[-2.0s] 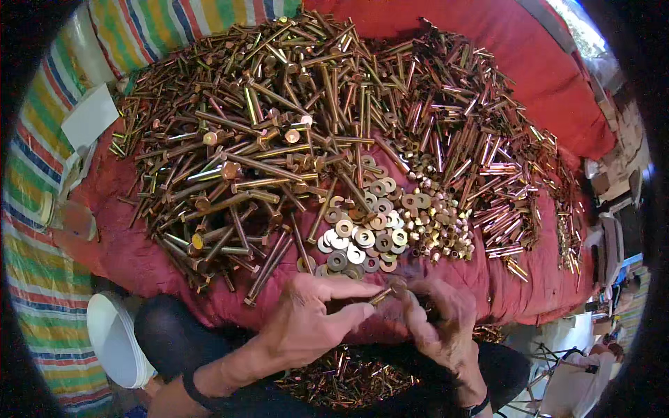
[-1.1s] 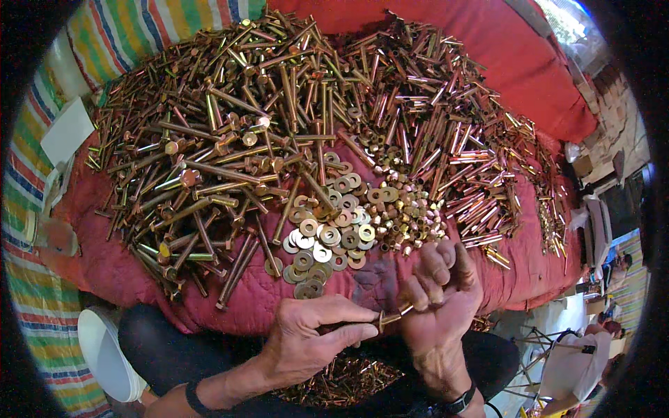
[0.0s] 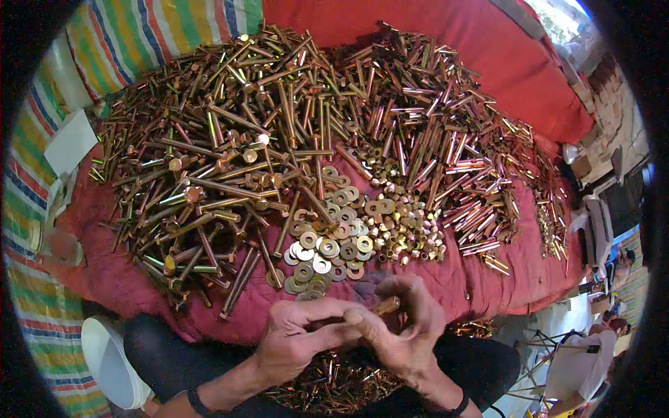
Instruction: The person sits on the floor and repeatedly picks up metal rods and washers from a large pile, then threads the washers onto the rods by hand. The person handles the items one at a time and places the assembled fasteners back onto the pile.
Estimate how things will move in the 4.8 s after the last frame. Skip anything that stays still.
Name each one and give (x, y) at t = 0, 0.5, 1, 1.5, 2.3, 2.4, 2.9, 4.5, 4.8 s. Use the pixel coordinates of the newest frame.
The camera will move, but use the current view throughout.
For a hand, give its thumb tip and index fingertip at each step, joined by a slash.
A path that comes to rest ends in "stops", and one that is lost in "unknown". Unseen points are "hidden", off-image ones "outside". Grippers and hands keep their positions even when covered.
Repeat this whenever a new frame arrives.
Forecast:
long hex bolt: (345, 319) (350, 319) (363, 315) (364, 320) (350, 313) (352, 312) (359, 313) (378, 314) (378, 311)
metal expansion sleeve: (383, 308) (374, 317) (387, 318) (385, 331) (371, 311) (369, 310) (374, 311) (392, 312) (390, 309)
long metal punch rod: (319, 207) (319, 207) (319, 207) (318, 200) (494, 265) (448, 300) (406, 341) (422, 339) (419, 338)
left hand: (353, 334)/(358, 317) (344, 320)/(359, 306) (365, 320)/(366, 313) (362, 328)/(369, 307) (383, 319)/(375, 305) (384, 318)/(371, 308) (375, 316)/(382, 306) (401, 296)/(385, 298) (397, 293)/(381, 297)
right hand: (350, 313)/(374, 281) (354, 321)/(362, 302) (403, 333)/(402, 298) (328, 222)/(340, 208) (508, 273)/(475, 288) (462, 299)/(447, 320) (419, 342)/(420, 336) (421, 343)/(421, 315) (419, 336)/(415, 310)

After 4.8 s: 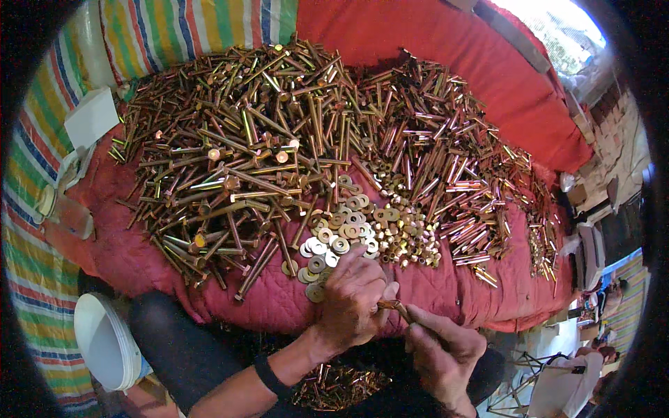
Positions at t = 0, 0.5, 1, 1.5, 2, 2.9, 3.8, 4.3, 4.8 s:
long hex bolt: (378, 305) (378, 305) (379, 309) (380, 312) (380, 300) (356, 317) (359, 318) (372, 321) (372, 320)
metal expansion sleeve: (389, 304) (389, 304) (388, 310) (389, 314) (393, 297) (359, 317) (365, 321) (378, 325) (378, 323)
long metal punch rod: (416, 325) (410, 323) (416, 326) (423, 326) (428, 314) (427, 312) (394, 342) (398, 340) (399, 348)
left hand: (397, 290)/(381, 294) (395, 288)/(380, 295) (393, 288)/(377, 298) (388, 292)/(379, 299) (393, 301)/(390, 295) (385, 301)/(377, 302) (387, 306)/(375, 309) (393, 307)/(377, 311) (388, 303)/(375, 305)
right hand: (415, 328)/(412, 304) (414, 329)/(411, 303) (414, 334)/(411, 312) (422, 339)/(410, 317) (413, 327)/(408, 302) (423, 308)/(418, 299) (388, 353)/(392, 333) (414, 366)/(399, 339) (398, 345)/(396, 337)

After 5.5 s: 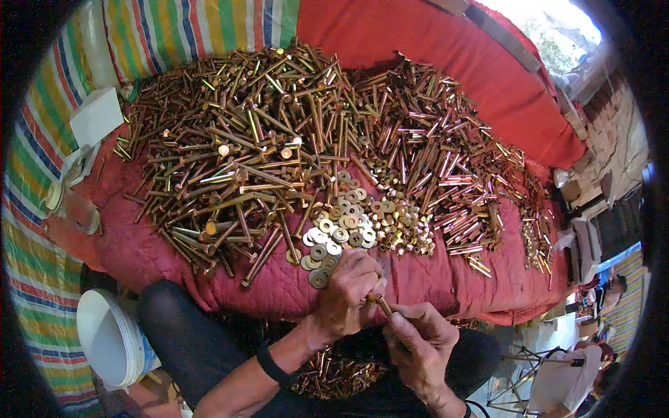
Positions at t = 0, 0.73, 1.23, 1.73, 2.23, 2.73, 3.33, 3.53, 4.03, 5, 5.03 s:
long hex bolt: (370, 297) (365, 294) (371, 298) (377, 306) (380, 309) (383, 315) (366, 295) (371, 292) (362, 279) (358, 270) (354, 271)
metal expansion sleeve: (375, 298) (377, 296) (381, 300) (387, 309) (390, 312) (392, 318) (376, 297) (381, 291) (370, 275) (364, 266) (361, 266)
long metal punch rod: (392, 315) (420, 311) (408, 310) (404, 313) (403, 316) (401, 316) (462, 272) (444, 282) (435, 281) (444, 253) (444, 253)
left hand: (384, 290)/(377, 288) (385, 283)/(376, 285) (390, 284)/(376, 288) (397, 297)/(377, 297) (399, 298)/(374, 302) (394, 302)/(376, 308) (390, 285)/(379, 285) (402, 288)/(400, 275) (391, 275)/(394, 261) (374, 276)/(376, 254) (370, 278)/(373, 255)
right hand: (393, 323)/(392, 315) (420, 323)/(425, 306) (412, 330)/(414, 304) (427, 332)/(417, 314) (424, 345)/(411, 316) (417, 326)/(424, 324) (461, 286)/(463, 276) (443, 294)/(444, 283) (433, 291)/(433, 282) (391, 292)/(401, 266) (384, 292)/(395, 264)

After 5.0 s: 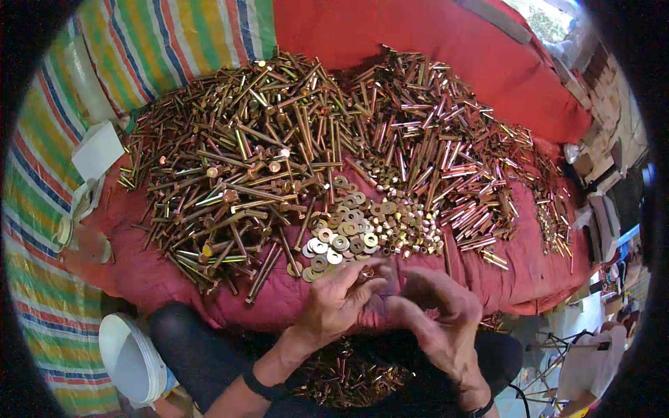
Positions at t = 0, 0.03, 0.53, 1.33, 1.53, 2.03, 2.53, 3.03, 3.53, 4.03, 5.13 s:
long hex bolt: (361, 278) (357, 279) (359, 303) (361, 307) (362, 303) (359, 307) (360, 305) (367, 287) (372, 306) (366, 312) (366, 309)
metal expansion sleeve: (367, 273) (364, 273) (364, 298) (367, 303) (369, 301) (367, 312) (367, 309) (374, 281) (381, 307) (377, 323) (377, 314)
long metal punch rod: (446, 252) (446, 252) (446, 252) (446, 252) (446, 252) (446, 252) (446, 252) (446, 252) (446, 252) (451, 249) (435, 307)
left hand: (378, 283)/(378, 259) (375, 285)/(375, 261) (355, 305)/(364, 281) (358, 305)/(365, 281) (354, 309)/(369, 283) (342, 310)/(362, 290) (347, 308)/(365, 285) (359, 294)/(364, 276) (362, 311)/(373, 293) (361, 313)/(367, 304) (361, 307)/(376, 293)
right hand: (394, 300)/(403, 271) (386, 300)/(397, 270) (358, 310)/(360, 285) (361, 311)/(368, 295) (357, 311)/(363, 290) (356, 315)/(358, 287) (356, 316)/(358, 290) (366, 297)/(364, 270) (361, 316)/(365, 294) (448, 262)/(458, 253) (445, 317)/(447, 304)

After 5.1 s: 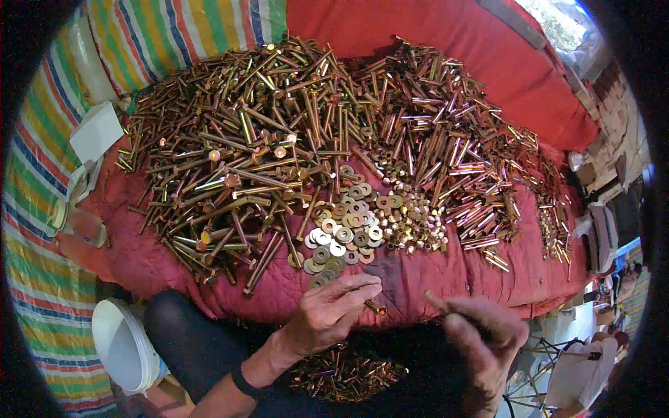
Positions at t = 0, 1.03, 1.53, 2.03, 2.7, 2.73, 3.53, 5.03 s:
long hex bolt: (368, 304) (377, 312) (374, 315) (384, 316) (378, 307) (373, 305) (356, 300) (334, 295)
metal expansion sleeve: (378, 309) (391, 315) (381, 320) (392, 322) (383, 309) (379, 306) (358, 289) (344, 281)
long metal punch rod: (443, 307) (408, 324) (391, 331) (400, 335) (427, 329) (433, 320) (450, 246) (450, 246)
left hand: (363, 302)/(379, 288) (390, 319)/(389, 304) (397, 310)/(379, 305) (401, 307)/(382, 307) (394, 299)/(386, 291) (391, 297)/(384, 287) (365, 298)/(356, 273) (340, 270)/(360, 276)
right hand: (449, 317)/(451, 304) (432, 352)/(417, 323) (398, 341)/(404, 331) (407, 348)/(408, 335) (428, 335)/(435, 327) (436, 330)/(444, 322) (370, 311)/(382, 284) (418, 253)/(424, 248)

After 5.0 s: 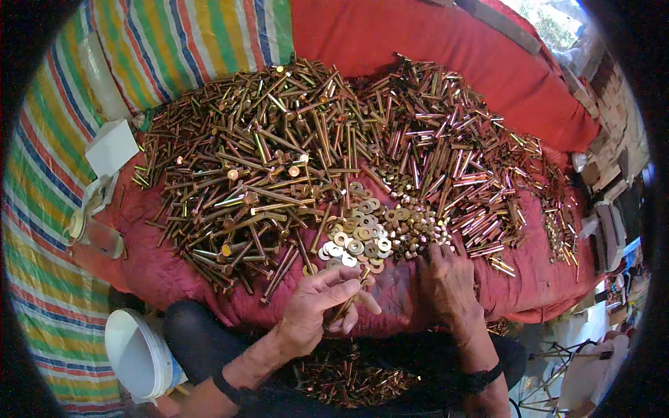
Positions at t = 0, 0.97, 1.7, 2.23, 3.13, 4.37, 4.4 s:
long hex bolt: (346, 303) (354, 310) (353, 320) (353, 314) (353, 315) (332, 311) (329, 311)
metal expansion sleeve: (355, 289) (373, 307) (374, 320) (375, 312) (372, 315) (340, 289) (338, 289)
small metal nut: hidden (391, 303) (384, 319) (386, 309) (381, 313) (344, 275) (343, 275)
left hand: (351, 279)/(371, 284) (362, 305)/(370, 317) (369, 321)/(371, 321) (368, 318)/(371, 319) (368, 316)/(372, 322) (346, 282)/(365, 285) (343, 283)/(362, 288)
right hand: (426, 262)/(432, 257) (392, 314)/(388, 295) (388, 324)/(386, 307) (389, 322)/(390, 297) (383, 325)/(383, 295) (410, 287)/(409, 270) (429, 274)/(429, 258)

